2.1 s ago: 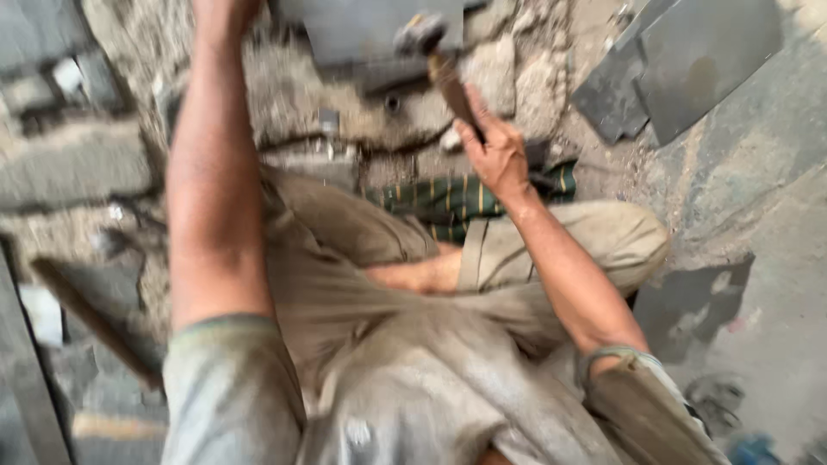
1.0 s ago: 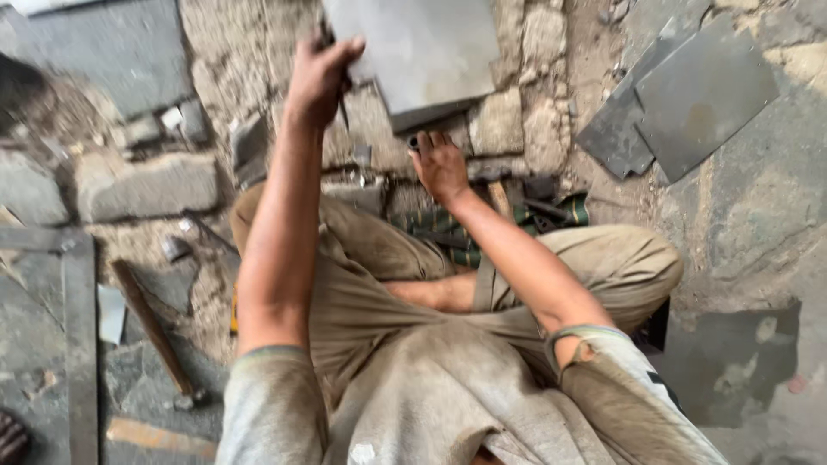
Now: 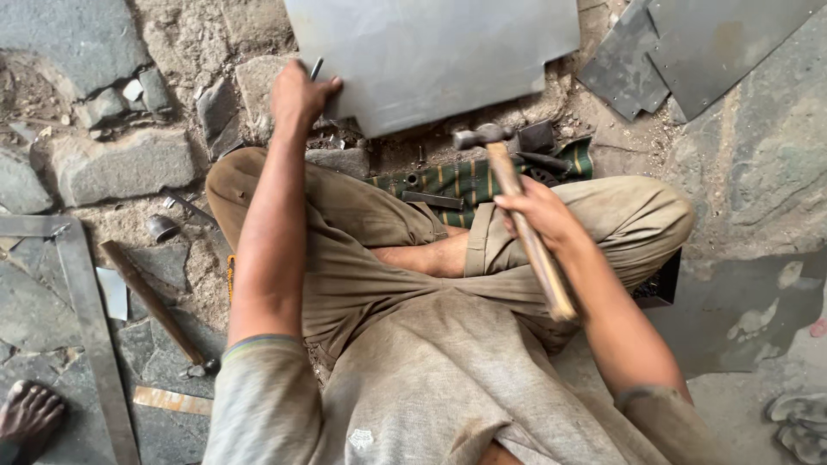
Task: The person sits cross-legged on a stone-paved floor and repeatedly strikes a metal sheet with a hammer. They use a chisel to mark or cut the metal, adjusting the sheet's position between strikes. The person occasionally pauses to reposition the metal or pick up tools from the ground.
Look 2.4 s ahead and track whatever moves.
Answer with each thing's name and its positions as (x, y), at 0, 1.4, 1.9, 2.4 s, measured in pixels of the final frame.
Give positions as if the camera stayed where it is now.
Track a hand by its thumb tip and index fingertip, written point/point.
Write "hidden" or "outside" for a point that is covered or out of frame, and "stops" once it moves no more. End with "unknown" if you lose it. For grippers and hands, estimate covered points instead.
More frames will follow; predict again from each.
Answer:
wooden-handled ball-peen hammer: (519, 207) hidden hidden (619, 198)
large notched metal sheet: (433, 49) (374, 42) stops
thick square steel chisel: (433, 200) (293, 189) outside (233, 61)
thin steel punch: (314, 72) (437, 178) stops
left hand: (340, 81)/(305, 74) (289, 164)/(298, 148) outside (268, 68)/(241, 68)
right hand: (498, 201)/(499, 181) (630, 172)/(616, 168) unknown

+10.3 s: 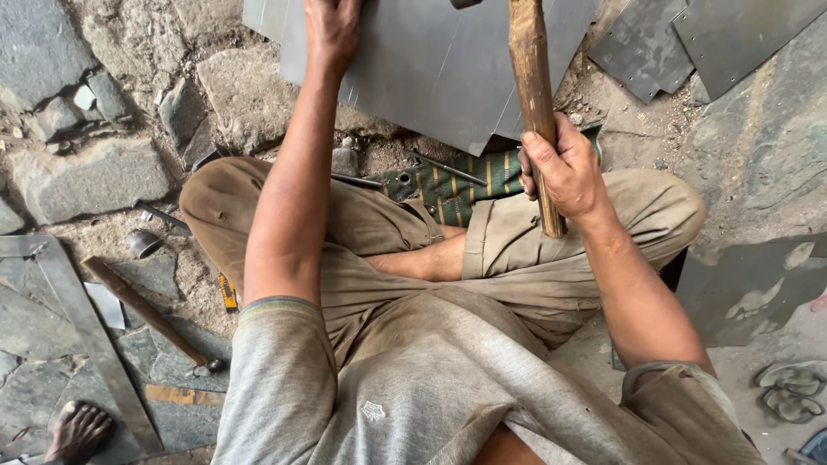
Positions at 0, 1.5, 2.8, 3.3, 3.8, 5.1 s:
wooden-handled ball-peen hammer: (535, 97) (570, 112) (547, 92) outside (578, 127) (561, 95)
large notched metal sheet: (433, 54) (433, 54) (433, 54) (433, 54) (411, 25) (407, 10)
right hand: (531, 130)/(527, 131) (564, 155)/(555, 161) (539, 140)/(531, 134) (654, 153)/(650, 116) (565, 173)/(557, 178) (550, 155)/(538, 156)

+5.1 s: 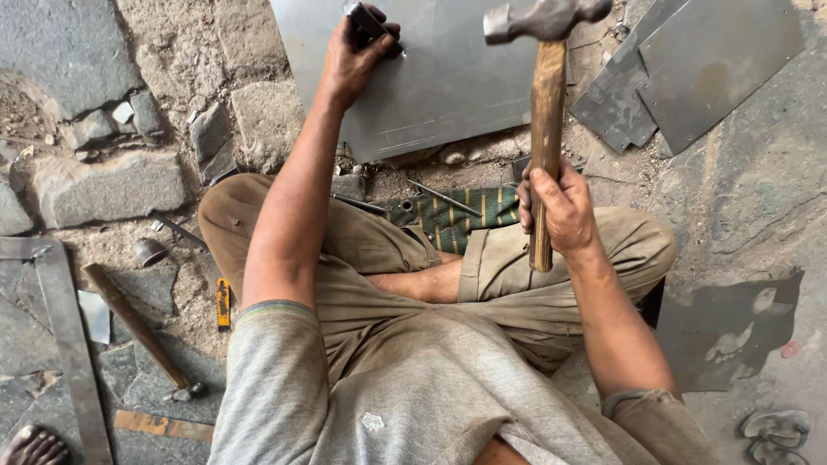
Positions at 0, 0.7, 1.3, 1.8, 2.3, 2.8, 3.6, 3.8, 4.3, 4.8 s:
wooden-handled ball-peen hammer: (547, 127) (534, 93) (711, 101) (653, 182) (648, 225) (610, 179) (464, 56) (444, 56) (451, 64) (465, 75)
large notched metal sheet: (420, 62) (420, 62) (420, 62) (420, 62) (412, 35) (298, 46) (292, 58) (288, 53) (290, 50) (301, 40)
thick square steel chisel: (370, 26) (379, 24) (400, 26) (428, 143) (396, 96) (174, 49) (379, 49) (382, 45) (386, 34) (310, 41)
left hand: (387, 39)/(381, 19) (399, 33)/(390, 22) (406, 45)/(401, 27) (447, 150)/(443, 146) (423, 87)/(410, 97) (213, 57)/(183, 50) (393, 78)/(373, 7) (393, 76)/(373, 7) (394, 62)/(379, 15) unknown
right hand: (539, 174)/(529, 177) (534, 141)/(532, 140) (588, 118)/(595, 100) (629, 214)/(620, 216) (643, 237)/(623, 242) (590, 211)/(586, 211) (464, 70)/(480, 77) (463, 77)/(475, 94) (461, 84)/(479, 96) (483, 99)/(494, 111)

